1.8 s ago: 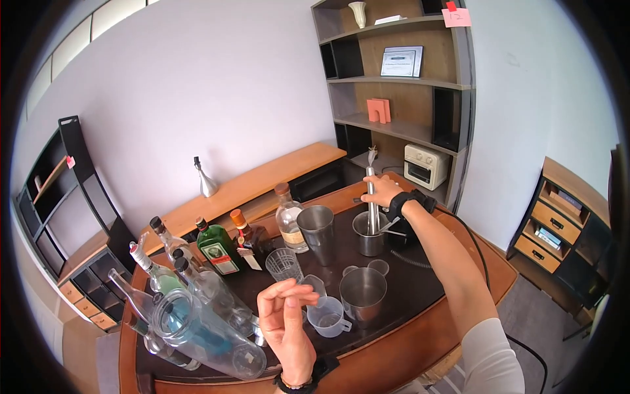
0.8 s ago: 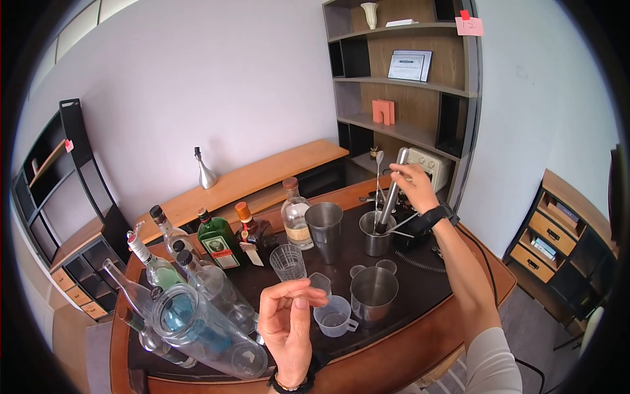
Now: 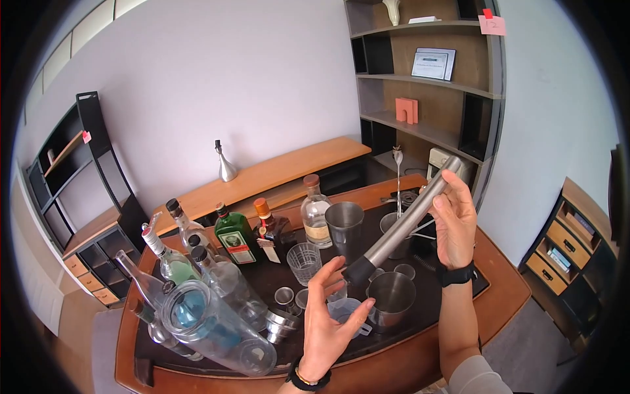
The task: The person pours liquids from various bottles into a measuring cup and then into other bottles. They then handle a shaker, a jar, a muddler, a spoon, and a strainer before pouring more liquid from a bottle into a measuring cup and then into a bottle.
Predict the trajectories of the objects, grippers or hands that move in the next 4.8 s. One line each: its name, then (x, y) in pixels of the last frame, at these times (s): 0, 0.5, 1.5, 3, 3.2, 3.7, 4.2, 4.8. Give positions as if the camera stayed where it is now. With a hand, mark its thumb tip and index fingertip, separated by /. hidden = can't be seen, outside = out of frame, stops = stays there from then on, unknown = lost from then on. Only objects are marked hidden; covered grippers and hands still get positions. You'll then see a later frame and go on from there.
steel muddler with black tip: (405, 224) (408, 236) (468, 228) (413, 305) (438, 276) (423, 296) (417, 312) (468, 239)
short steel shaker tin: (391, 298) (391, 298) (391, 298) (406, 314) (400, 312) (401, 315) (396, 317) (397, 301)
left hand: (371, 301)/(336, 261) (368, 302)/(348, 278) (397, 322)/(366, 264) (401, 340)/(393, 273) (399, 338)/(389, 269) (405, 340)/(383, 268) (402, 336)/(379, 267) (403, 322)/(365, 262)
right hand: (437, 198)/(442, 171) (445, 204)/(452, 176) (496, 200)/(493, 182) (404, 312)/(405, 293) (424, 300)/(419, 270) (418, 319)/(407, 292) (419, 321)/(405, 299) (471, 244)/(477, 209)

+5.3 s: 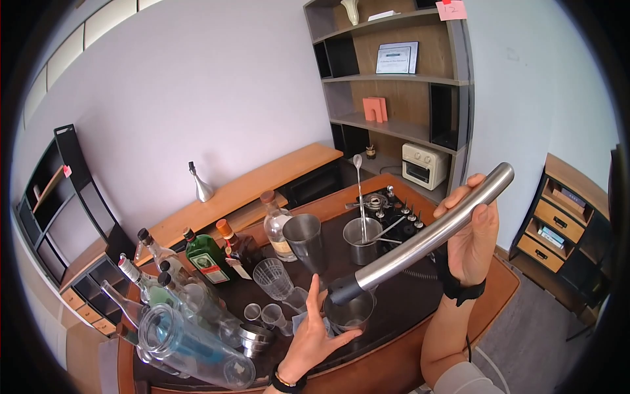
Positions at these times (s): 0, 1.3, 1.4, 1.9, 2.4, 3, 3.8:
steel muddler with black tip: (425, 240) (379, 231) (372, 229) (296, 281) (276, 283) (274, 268) (309, 292)
left hand: (361, 332)/(311, 276) (360, 335)/(314, 277) (357, 331)/(313, 276) (284, 316)/(300, 293) (253, 304)/(284, 293) (291, 322)/(290, 297) (306, 315)/(295, 293)
right hand: (484, 206)/(470, 177) (420, 209)/(423, 182) (398, 227)/(407, 195) (303, 321)/(275, 319) (294, 333)/(261, 327) (325, 290)/(311, 266) (315, 313)/(314, 285)

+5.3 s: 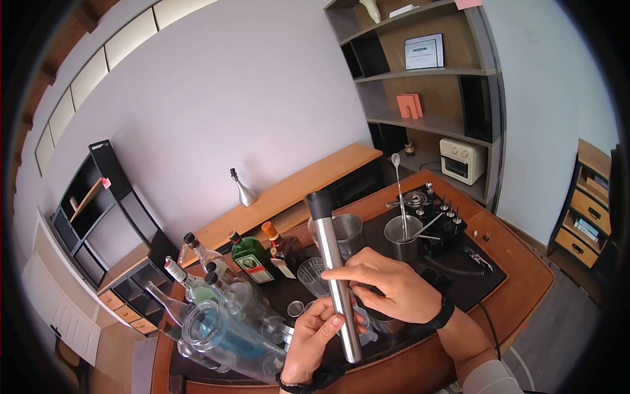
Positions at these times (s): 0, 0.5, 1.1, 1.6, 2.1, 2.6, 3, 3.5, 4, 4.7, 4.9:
steel muddler with black tip: (335, 276) (341, 279) (467, 196) (442, 189) (411, 207) (407, 215) (401, 222) (412, 223) (418, 227) stops
left hand: (342, 316)/(351, 300) (344, 320)/(353, 306) (377, 330)/(354, 285) (383, 331)/(364, 285) stops
right hand: (355, 291)/(328, 273) (355, 298)/(333, 288) (444, 207)/(443, 183) (422, 205)/(421, 189) (402, 220)/(406, 214) (400, 224)/(407, 215) (396, 233)/(405, 222) (409, 224)/(419, 218) (419, 227)/(426, 218) (417, 191)/(415, 191) (404, 196)/(404, 194)

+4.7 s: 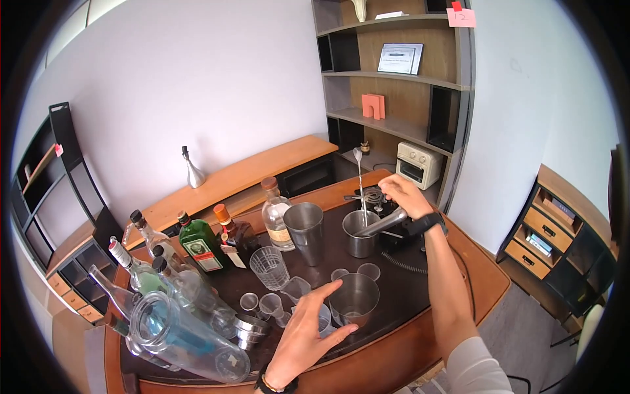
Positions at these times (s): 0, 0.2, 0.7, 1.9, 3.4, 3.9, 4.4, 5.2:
twisted bar spoon with fork end: (362, 195) (362, 195) (358, 190) (394, 135) (348, 283) (346, 299) (348, 307) (345, 307)
short steel shaker tin: (353, 300) (353, 300) (353, 300) (353, 300) (358, 325) (361, 331) (351, 331) (338, 338)
right hand: (383, 186)/(380, 187) (367, 190)/(366, 188) (353, 193)/(354, 183) (406, 130)/(412, 115) (353, 292)/(350, 276) (348, 302)/(348, 290) (353, 308)/(352, 297) (361, 313)/(355, 301)

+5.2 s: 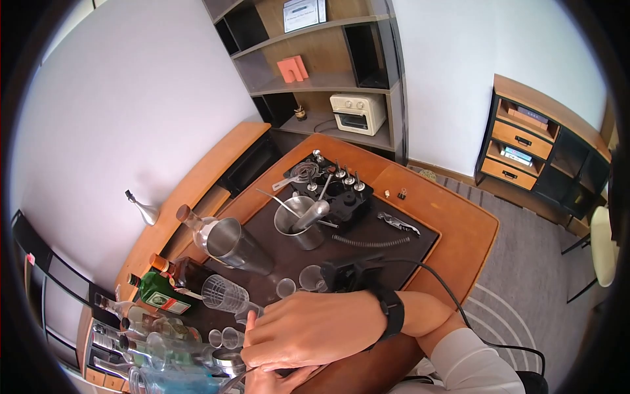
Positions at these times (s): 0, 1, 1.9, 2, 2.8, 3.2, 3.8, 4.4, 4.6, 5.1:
twisted bar spoon with fork end: (251, 369) (256, 367) (297, 302) (291, 297) (204, 273) (230, 261) (288, 280) (281, 254) (263, 254) (255, 271)
short steel shaker tin: (290, 370) hidden (281, 336) (281, 336) (281, 336) (281, 336) (281, 336) (281, 336) (281, 336) (292, 338)
left hand: (314, 369)/(285, 341) (311, 358)/(264, 316) (264, 355)/(222, 329) (263, 359)/(234, 338) (238, 362)/(248, 351) (260, 357)/(256, 355) (266, 361)/(258, 346) (321, 349)/(248, 302) (324, 343)/(250, 300) (329, 348)/(253, 304)
right hand: (277, 369)/(267, 355) (271, 368)/(258, 358) (345, 314)/(319, 287) (292, 302)/(271, 286) (244, 341)/(212, 340) (233, 317)/(204, 288) (268, 274)/(268, 295) (269, 265)/(278, 277) (255, 276)/(267, 282) (255, 298)/(263, 297)

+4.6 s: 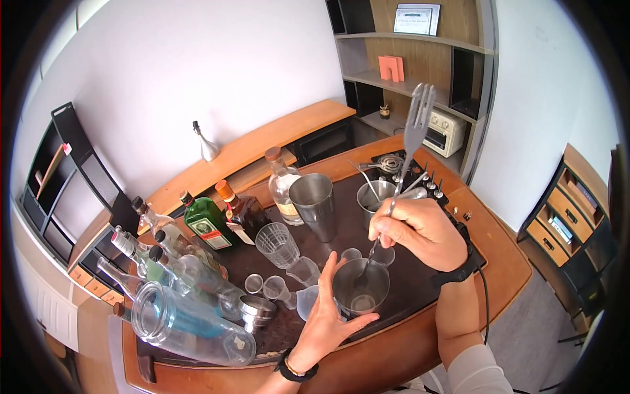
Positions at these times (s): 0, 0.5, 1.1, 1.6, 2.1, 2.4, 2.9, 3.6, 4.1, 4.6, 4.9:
twisted bar spoon with fork end: (391, 207) (371, 221) (403, 274) (413, 317) (405, 313) (397, 288) (414, 256) (443, 256) (447, 263) (407, 328) (388, 314)
short steel shaker tin: (361, 288) (368, 297) (359, 325) (343, 325) (315, 320) (314, 319) (304, 310) (310, 314) (313, 316) stops
left hand: (378, 316)/(331, 253) (384, 322)/(335, 257) (382, 351)/(319, 278) (372, 348)/(307, 281) (361, 335)/(271, 276) (343, 331)/(267, 297) (340, 330)/(263, 277) (338, 332)/(259, 275) (339, 335)/(263, 278) (344, 336)/(288, 279) (347, 338)/(277, 271)
right hand: (378, 223)/(378, 235) (364, 245)/(362, 249) (373, 299)/(375, 292) (387, 353)/(386, 323) (362, 336)/(378, 311) (361, 312)/(376, 289) (474, 226)/(451, 231) (534, 195)/(500, 213) (540, 205)/(505, 220) (365, 351)/(379, 323) (350, 338)/(362, 313)

